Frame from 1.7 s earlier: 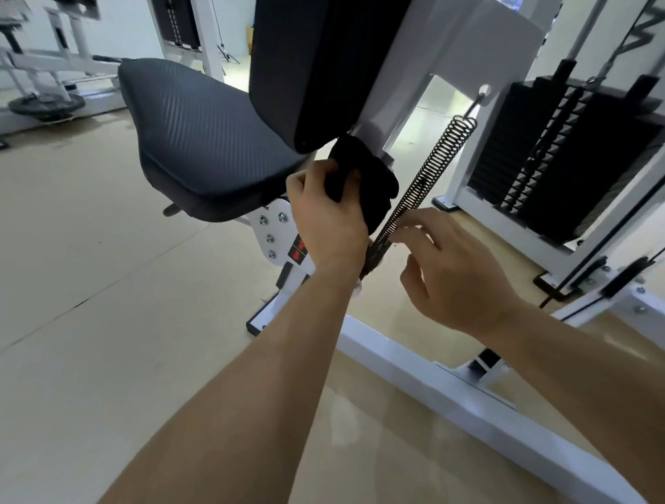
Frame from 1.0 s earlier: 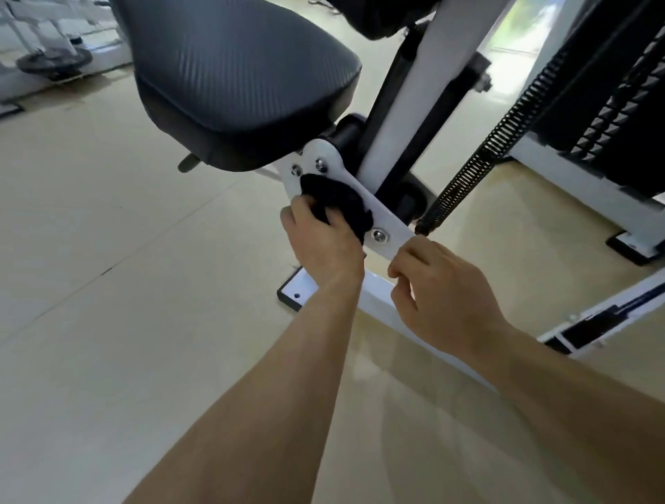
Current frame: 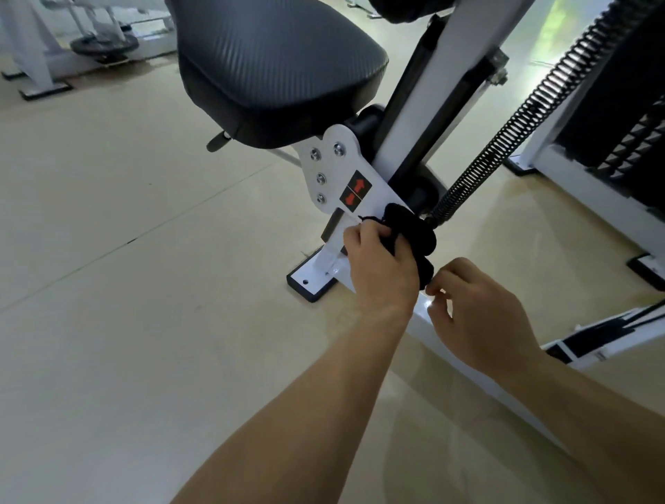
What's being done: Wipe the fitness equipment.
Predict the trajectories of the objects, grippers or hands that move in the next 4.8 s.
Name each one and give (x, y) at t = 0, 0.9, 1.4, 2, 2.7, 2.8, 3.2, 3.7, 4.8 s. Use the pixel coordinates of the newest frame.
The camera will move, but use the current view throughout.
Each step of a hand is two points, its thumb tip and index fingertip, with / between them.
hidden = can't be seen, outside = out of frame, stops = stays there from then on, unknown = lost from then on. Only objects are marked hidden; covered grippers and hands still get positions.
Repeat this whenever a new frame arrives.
black cleaning cloth: (410, 237) (307, 170) (336, 140) (363, 156) (330, 236) (332, 246) (336, 257) (351, 240) (415, 301)
left hand: (394, 237)/(392, 242) (286, 170)/(288, 175) (327, 142)/(321, 146) (360, 170)/(353, 172) (317, 240)/(317, 242) (320, 250)/(323, 254) (323, 258)/(329, 261) (345, 241)/(345, 240) (395, 307)/(404, 286)
right hand: (444, 299)/(436, 298) (418, 282)/(409, 283) (414, 274)/(407, 270) (413, 288)/(407, 288) (364, 317)/(365, 326) (377, 325)/(376, 331) (387, 324)/(382, 329) (389, 326)/(383, 328) (446, 332)/(454, 298)

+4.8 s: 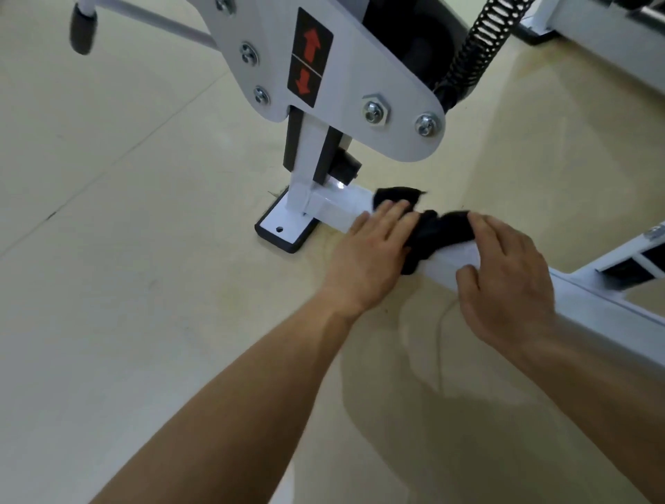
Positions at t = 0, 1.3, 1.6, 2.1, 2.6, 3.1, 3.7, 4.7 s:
black cleaning cloth: (424, 231) outside (637, 353) (401, 228) (376, 218) (548, 310) outside outside
left hand: (397, 243)/(406, 213) outside (584, 359)/(603, 326) (382, 233)/(396, 203) (358, 224)/(363, 193) (518, 318)/(524, 286) outside outside
right hand: (472, 266)/(478, 218) outside (633, 378)/outside (412, 255)/(424, 214) (395, 235)/(403, 193) (569, 349)/(583, 299) outside outside

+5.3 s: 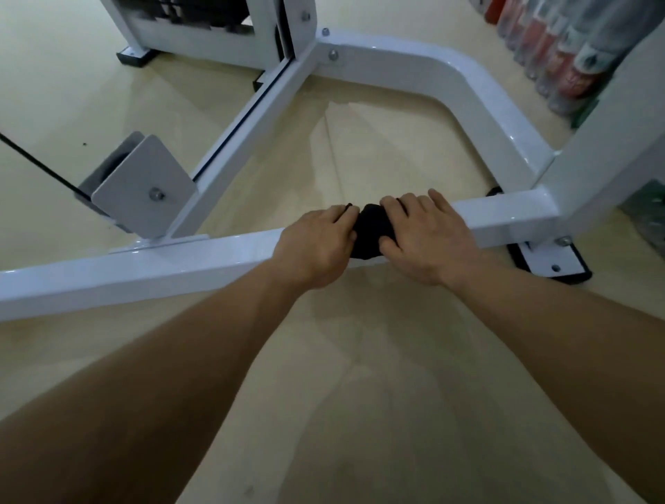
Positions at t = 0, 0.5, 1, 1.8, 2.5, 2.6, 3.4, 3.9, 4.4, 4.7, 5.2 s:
black cleaning cloth: (370, 229) (393, 295) hidden hidden hidden hidden hidden hidden hidden hidden hidden
left hand: (351, 229)/(353, 207) (376, 299)/(369, 284) unknown
right hand: (383, 237)/(389, 206) (412, 294)/(431, 280) unknown

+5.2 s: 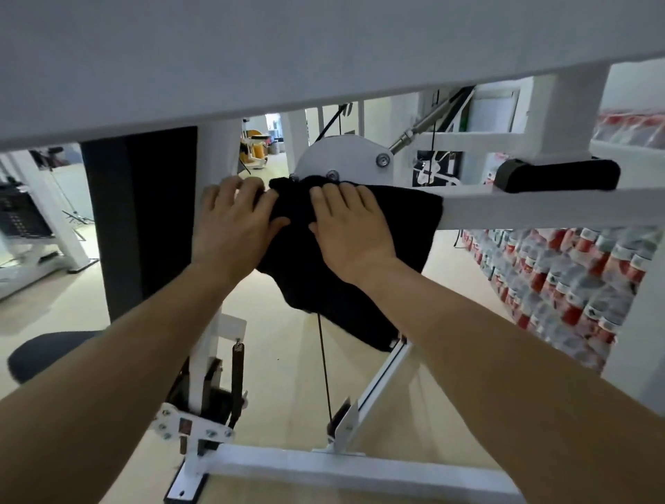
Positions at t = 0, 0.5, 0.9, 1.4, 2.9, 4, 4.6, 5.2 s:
black cleaning cloth: (338, 265) (402, 246) (521, 240) outside outside outside outside outside
left hand: (279, 217)/(262, 196) (377, 220)/(372, 190) (517, 207)/(524, 199) (647, 197)/(636, 196) outside outside outside outside/(664, 257)
right hand: (314, 223)/(319, 189) (415, 220)/(416, 185) (555, 219)/(552, 207) (656, 214)/(647, 185) outside outside outside outside

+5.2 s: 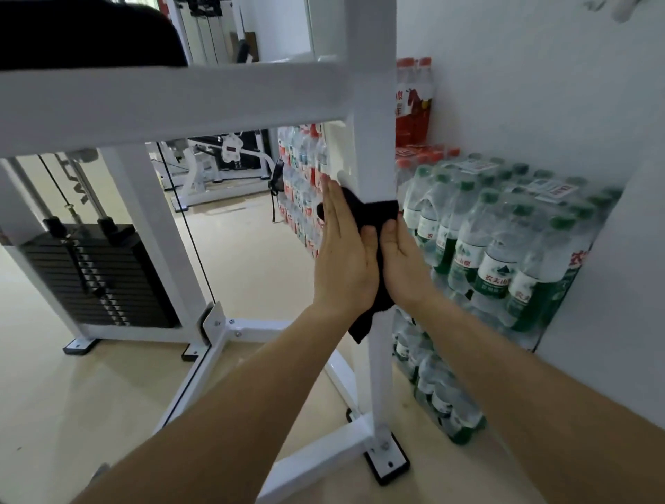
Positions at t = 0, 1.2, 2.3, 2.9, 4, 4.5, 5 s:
black cleaning cloth: (372, 249) (376, 288) (379, 393) (381, 425) (375, 417) (376, 433) (365, 391)
left hand: (368, 215)/(328, 173) (371, 261)/(333, 228) (380, 385)/(350, 356) (387, 418)/(357, 391) (372, 410)/(363, 393) (373, 424)/(361, 416) (346, 407)/(352, 391)
right hand: (386, 215)/(372, 199) (393, 252)/(376, 242) (393, 382)/(378, 377) (392, 415)/(380, 423) (389, 394)/(380, 380) (389, 424)/(385, 417) (389, 373)/(393, 356)

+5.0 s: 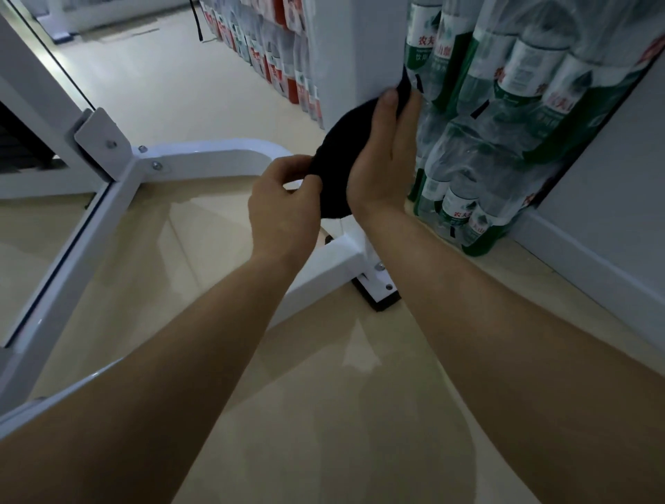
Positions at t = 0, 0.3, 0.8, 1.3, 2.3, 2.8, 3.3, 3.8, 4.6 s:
black cleaning cloth: (345, 156) (352, 236) (350, 227) (318, 275) (279, 305) (278, 402) hidden hidden hidden
left hand: (312, 184)/(321, 163) (310, 238)/(308, 222) (306, 259)/(301, 238) (279, 283)/(278, 261) (222, 334)/(234, 327) (237, 426)/(237, 396) unknown
right hand: (391, 103)/(396, 87) (400, 202)/(393, 197) (398, 185)/(399, 172) (341, 251)/(380, 254) (296, 289)/(305, 254) (297, 364)/(301, 356) unknown

